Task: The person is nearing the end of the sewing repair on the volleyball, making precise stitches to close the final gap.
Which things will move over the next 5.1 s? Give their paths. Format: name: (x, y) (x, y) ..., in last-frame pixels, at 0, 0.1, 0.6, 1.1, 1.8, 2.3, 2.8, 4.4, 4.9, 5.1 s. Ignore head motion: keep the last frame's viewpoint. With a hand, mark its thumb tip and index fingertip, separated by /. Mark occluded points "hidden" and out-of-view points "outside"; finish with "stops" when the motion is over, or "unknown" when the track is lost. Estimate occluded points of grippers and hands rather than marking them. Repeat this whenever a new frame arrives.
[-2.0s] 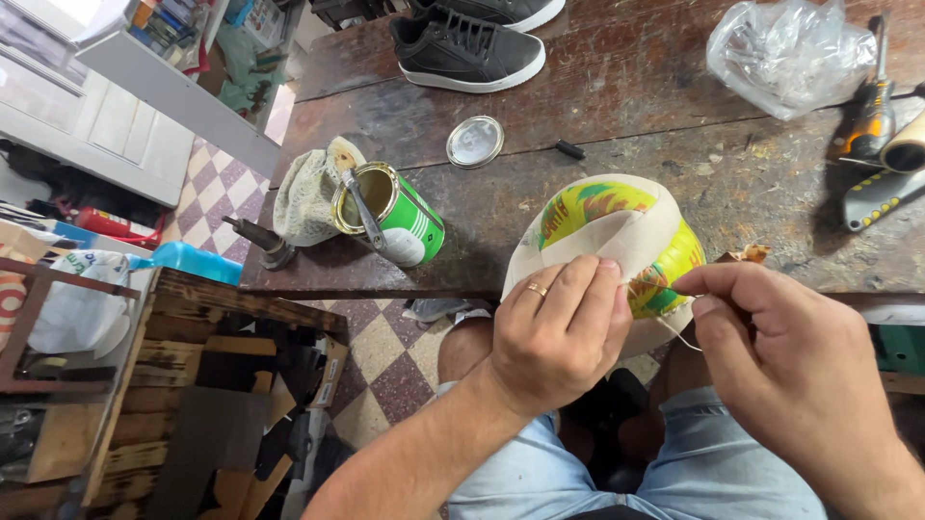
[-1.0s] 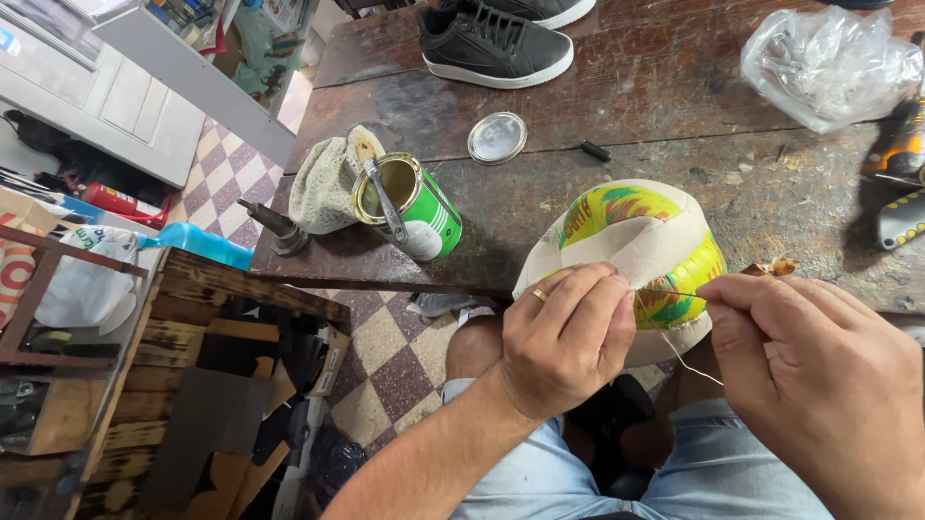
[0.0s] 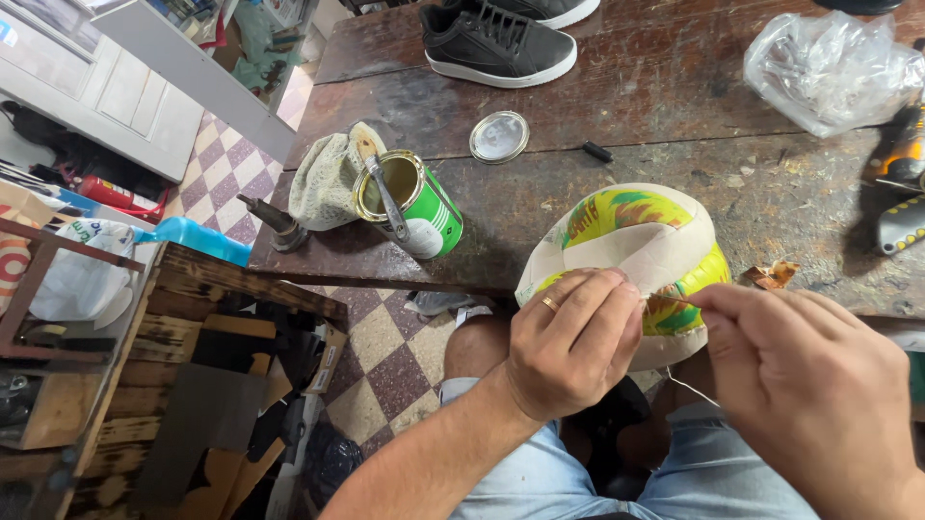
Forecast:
deflated white and yellow volleyball: (627, 263) (626, 262) (624, 263) (623, 264) (620, 264) (608, 262) (577, 264) (601, 261) stops
left hand: (639, 304)/(630, 286) (638, 304)/(631, 288) (638, 310)/(631, 291) (636, 314)/(630, 297) (638, 311)/(631, 301) (638, 306)/(626, 293) (621, 300)/(608, 303) (633, 282)/(618, 267) (607, 267)/(595, 244) (591, 259)/(579, 233)
right hand: (711, 307)/(704, 300) (715, 308)/(707, 293) (712, 303)/(693, 294) (703, 301)/(680, 295) (697, 313)/(678, 301) (711, 318)/(702, 300) (722, 308)/(716, 295) unknown

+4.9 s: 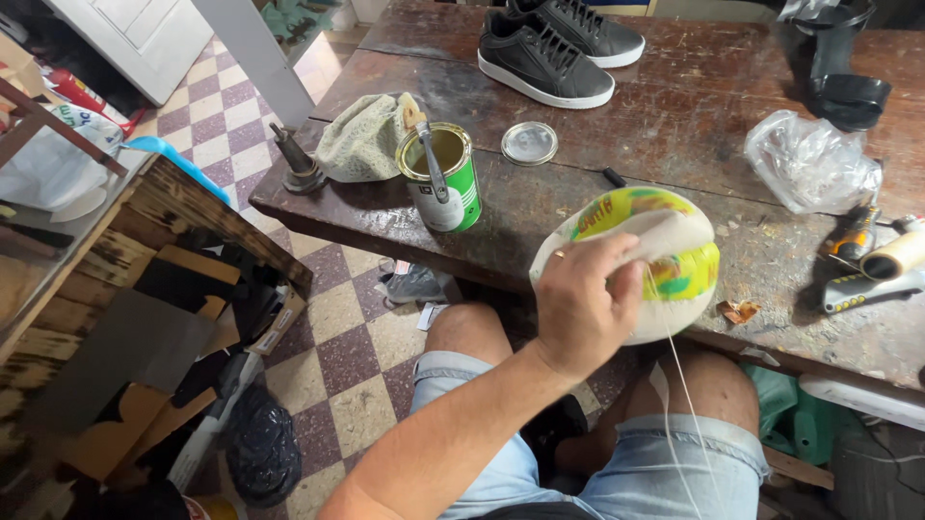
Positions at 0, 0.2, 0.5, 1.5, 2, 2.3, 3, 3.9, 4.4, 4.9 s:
deflated white and yellow volleyball: (636, 259) (630, 257) (638, 262) (651, 259) (652, 259) (656, 257) (674, 278) (666, 279) (653, 275) (638, 273)
sewing needle with white thread: hidden hidden hidden (644, 315) (639, 330) (656, 324) (627, 360) (619, 363) (723, 365) (809, 367)
left hand: (638, 263)/(635, 241) (624, 255)/(622, 230) (641, 260)/(638, 231) (643, 278)/(657, 253) (641, 277)/(658, 253) (651, 274)/(658, 246) (691, 273)/(657, 276) (687, 271)/(657, 284) (652, 297)/(663, 274) (641, 329)/(646, 280)

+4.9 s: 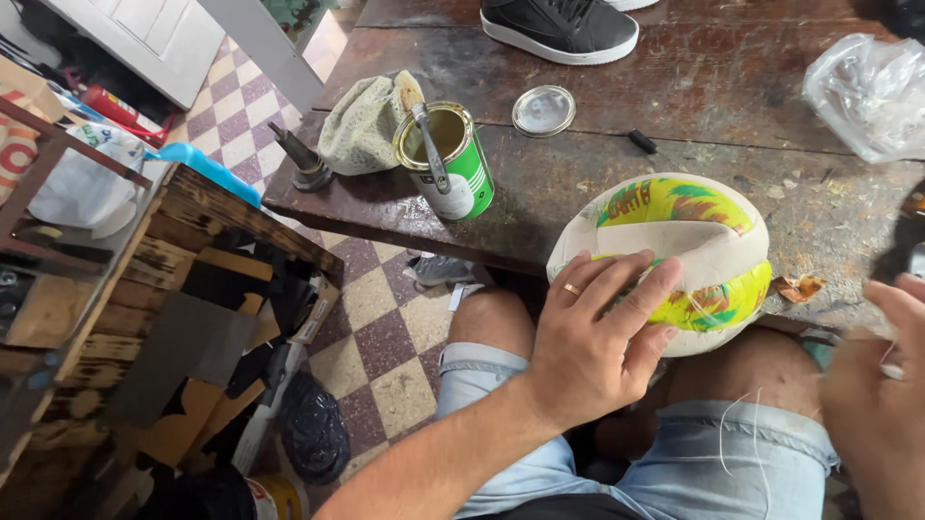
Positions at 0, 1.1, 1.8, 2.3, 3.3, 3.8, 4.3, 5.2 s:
deflated white and yellow volleyball: (662, 257) (632, 244) (649, 244) (651, 248) (640, 242) (628, 234) (630, 219) (634, 224)
sewing needle with white thread: (885, 352) (715, 286) (736, 290) (718, 287) (713, 287) (774, 319) (746, 282) (719, 276)
left hand: (668, 321)/(671, 266) (661, 308)/(664, 279) (676, 314)/(664, 238) (683, 310)/(691, 251) (668, 277)/(673, 272) (648, 281)/(668, 273) (675, 278)/(674, 251) (660, 289)/(678, 257)
right hand: (832, 328)/(856, 282) (756, 286)/(750, 283) (773, 282)/(730, 239) (741, 281)/(736, 237) (750, 273)/(734, 250) (817, 323)/(808, 262) (779, 288)/(781, 275) (743, 279)/(751, 261)

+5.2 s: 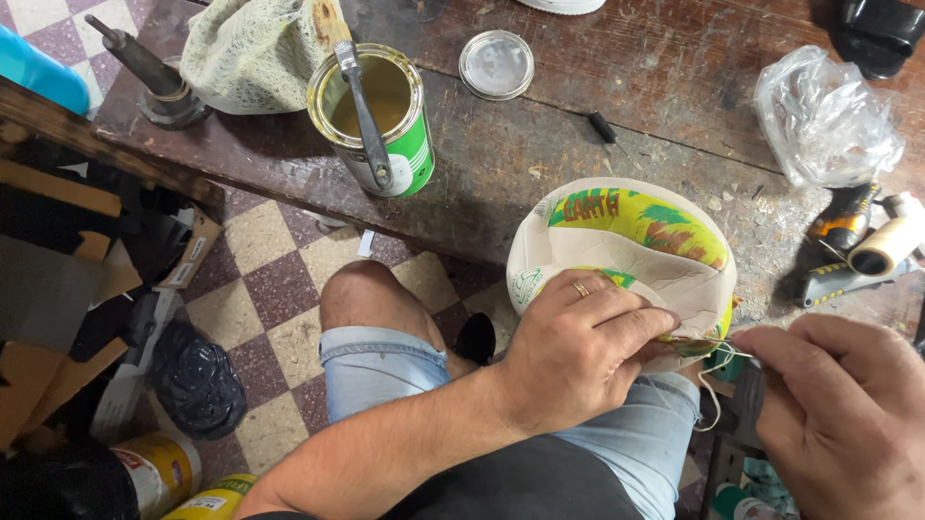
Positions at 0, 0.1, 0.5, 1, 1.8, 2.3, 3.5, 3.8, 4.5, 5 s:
sewing needle with white thread: (705, 339) (705, 339) (707, 342) (719, 332) (708, 319) (704, 317) (706, 316) (704, 317) stops
left hand: (642, 342)/(673, 319) (640, 342)/(673, 319) (650, 343)/(674, 320) (660, 332)/(674, 319) (652, 326)/(677, 323) (652, 325)/(667, 300) (661, 325)/(669, 303) stops
right hand: (730, 347)/(743, 332) (730, 347)/(742, 332) (749, 341)/(745, 336) (756, 330)/(756, 330) (737, 318)/(737, 322) (734, 309)/(736, 316) (757, 315)/(743, 310) (727, 327)/(738, 313) (752, 317)/(735, 315) (771, 321)/(733, 314)

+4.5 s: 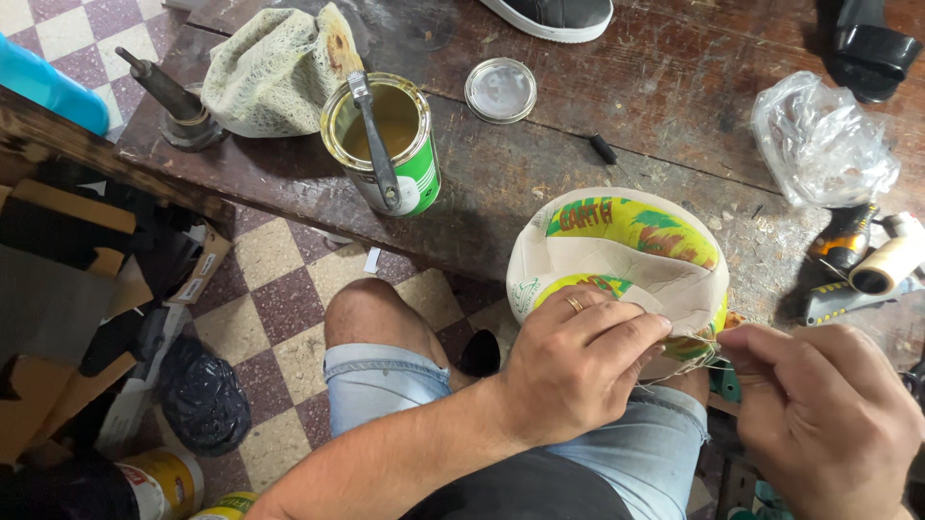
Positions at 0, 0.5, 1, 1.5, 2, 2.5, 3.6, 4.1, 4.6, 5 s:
deflated white and yellow volleyball: (619, 274) (623, 275) (627, 275) (629, 275) (627, 272) (619, 281) (634, 262) (584, 201) (593, 198) (615, 198)
sewing needle with white thread: (697, 338) (698, 336) (697, 334) (688, 338) (692, 335) (690, 341) (611, 411) (640, 378) (663, 351) (603, 279)
left hand: (653, 341)/(666, 323) (659, 339)/(668, 325) (664, 339)/(671, 328) (663, 334)/(673, 328) (661, 336)/(662, 320) (634, 335)/(656, 325) (653, 307)/(663, 297) (611, 247)/(625, 238) (617, 238)/(629, 226) (620, 249)/(628, 231)
right hand: (750, 335)/(733, 333) (770, 339)/(732, 333) (767, 328)/(727, 326) (742, 346)/(713, 331) (735, 340)/(726, 335) (754, 348)/(727, 334) outside/(513, 517) unknown

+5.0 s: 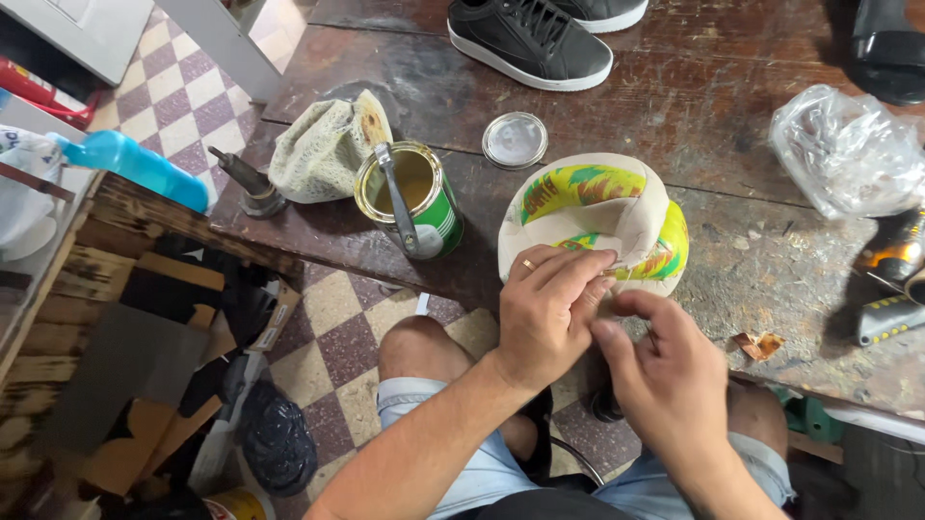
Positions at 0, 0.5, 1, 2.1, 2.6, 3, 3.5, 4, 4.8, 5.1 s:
deflated white and yellow volleyball: (594, 228) (593, 223) (577, 234) (578, 246) (571, 248) (568, 247) stops
sewing needle with white thread: (606, 305) (620, 301) (690, 343) (653, 297) (655, 305) (645, 301) (647, 297) (646, 297) (638, 288) (623, 282)
left hand: (605, 274)/(610, 258) (615, 269)/(619, 252) (597, 275)/(600, 266) (594, 273)/(606, 280) (593, 279)/(608, 279) (592, 280)/(607, 278) (593, 281)/(607, 280) (593, 283)/(608, 280) (598, 289)/(602, 273) (599, 289)/(599, 276)
right hand: (605, 330)/(617, 309) (619, 313)/(617, 322) (720, 323)/(712, 282) (637, 301)/(666, 250) (663, 318)/(677, 296) (665, 317)/(667, 306) (669, 317)/(672, 302) (669, 316)/(671, 303) (666, 295)/(655, 294) (671, 283)/(646, 273)

